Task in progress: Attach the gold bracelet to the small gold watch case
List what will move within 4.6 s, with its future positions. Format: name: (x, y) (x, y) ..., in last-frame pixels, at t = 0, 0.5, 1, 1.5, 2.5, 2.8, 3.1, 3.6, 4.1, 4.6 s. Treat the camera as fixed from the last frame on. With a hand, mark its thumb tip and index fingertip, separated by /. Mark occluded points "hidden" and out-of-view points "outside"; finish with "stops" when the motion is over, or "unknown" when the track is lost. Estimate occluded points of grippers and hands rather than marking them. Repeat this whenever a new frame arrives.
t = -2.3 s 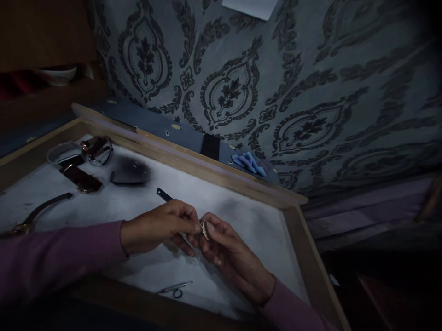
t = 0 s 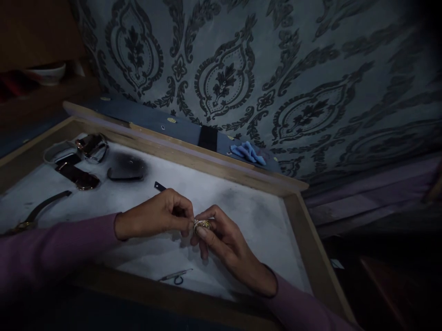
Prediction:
small gold watch case: (203, 224) (203, 225) (200, 228) (199, 225) (199, 223) (201, 223) (203, 222) (197, 227) (195, 229) (194, 229)
left hand: (197, 229)/(191, 236) (199, 227)/(191, 234) (197, 228)/(190, 234) (156, 262)/(157, 275) (157, 263)/(155, 273) (162, 267)/(155, 278) (160, 250)/(160, 263) (191, 224)/(185, 226) (195, 227)/(188, 228) (193, 227)/(188, 230)
right hand: (197, 227)/(196, 227) (197, 226)/(195, 229) (196, 227)/(194, 228) (194, 221)/(196, 222) (195, 220)/(195, 220) (196, 220)/(196, 219) (198, 218)/(198, 218) (193, 222)/(195, 227) stops

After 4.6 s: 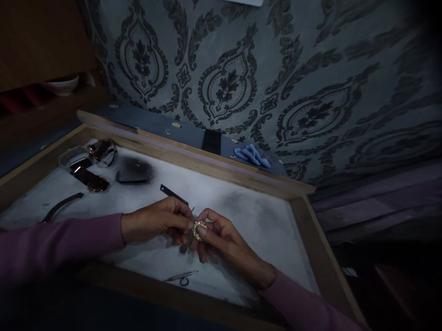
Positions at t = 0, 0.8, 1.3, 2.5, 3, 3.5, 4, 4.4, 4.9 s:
left hand: (198, 228)/(193, 231) (198, 231)/(193, 235) (204, 230)/(193, 235) (201, 228)/(191, 235) (200, 228)/(191, 232) (201, 229)/(193, 234) (199, 234)/(193, 233) (197, 235)/(192, 234) (193, 240)/(191, 243)

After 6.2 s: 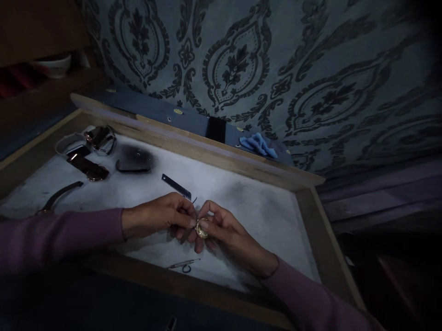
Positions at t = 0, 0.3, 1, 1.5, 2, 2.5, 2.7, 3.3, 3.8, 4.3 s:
left hand: (203, 226)/(194, 229) (205, 226)/(194, 228) (207, 224)/(196, 226) (206, 225)/(195, 226) (201, 230)/(193, 232) (204, 231)/(196, 233) (205, 231)/(196, 234) (205, 231)/(203, 237) (204, 230)/(204, 236) (205, 230)/(203, 233)
right hand: (199, 219)/(201, 220) (199, 220)/(203, 221) (200, 217)/(203, 219) (200, 217)/(203, 221) (197, 220)/(200, 223) (199, 221)/(203, 223) (199, 223)/(202, 224) (200, 223)/(198, 219) (200, 223)/(195, 215) (192, 234)/(193, 216)

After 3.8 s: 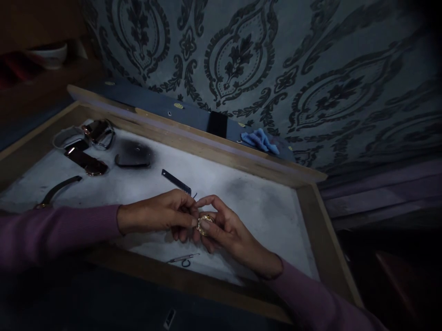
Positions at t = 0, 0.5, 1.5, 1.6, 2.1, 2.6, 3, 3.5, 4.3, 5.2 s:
left hand: (204, 225)/(204, 231) (205, 226)/(203, 229) (211, 229)/(205, 231) (210, 230)/(205, 232) (208, 226)/(203, 230) (209, 224)/(203, 228) (205, 224)/(199, 227) (207, 222)/(198, 223) (207, 221)/(198, 222) (211, 218)/(198, 221)
right hand: (200, 219)/(195, 210) (192, 230)/(193, 212) (195, 229)/(198, 216) (195, 229)/(199, 217) (193, 229)/(198, 215) (191, 231)/(196, 214) (193, 227)/(194, 210) (194, 228)/(194, 205) (195, 226)/(194, 203) (196, 223)/(195, 199)

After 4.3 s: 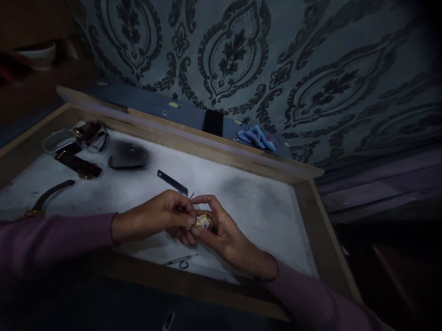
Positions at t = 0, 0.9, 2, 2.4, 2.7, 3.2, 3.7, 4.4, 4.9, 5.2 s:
right hand: (190, 227)/(189, 204) (191, 225)/(191, 200) (191, 227)/(191, 201) (189, 231)/(188, 202) (188, 230)/(188, 201) (193, 227)/(189, 198) (199, 215)/(191, 196) (199, 212)/(190, 194) (198, 219)/(189, 195) (198, 219)/(190, 193)

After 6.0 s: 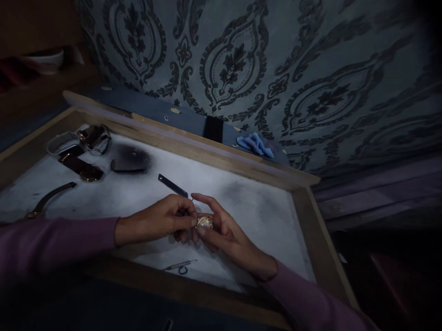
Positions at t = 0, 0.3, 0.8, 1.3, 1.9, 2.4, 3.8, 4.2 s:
small gold watch case: (204, 222) (203, 224) (203, 225) (203, 225) (202, 226) (201, 227) (209, 227) (213, 226)
left hand: (204, 222)/(195, 226) (204, 223)/(195, 227) (207, 224)/(196, 226) (206, 223)/(196, 227) (205, 227)/(195, 227) (204, 225)/(195, 226) (176, 265)/(175, 261) (174, 256)/(173, 266)
right hand: (196, 226)/(190, 196) (196, 222)/(189, 198) (196, 218)/(188, 199) (196, 218)/(187, 200) (197, 217)/(187, 202) (197, 215)/(187, 203) (207, 214)/(193, 197) (209, 213)/(196, 195)

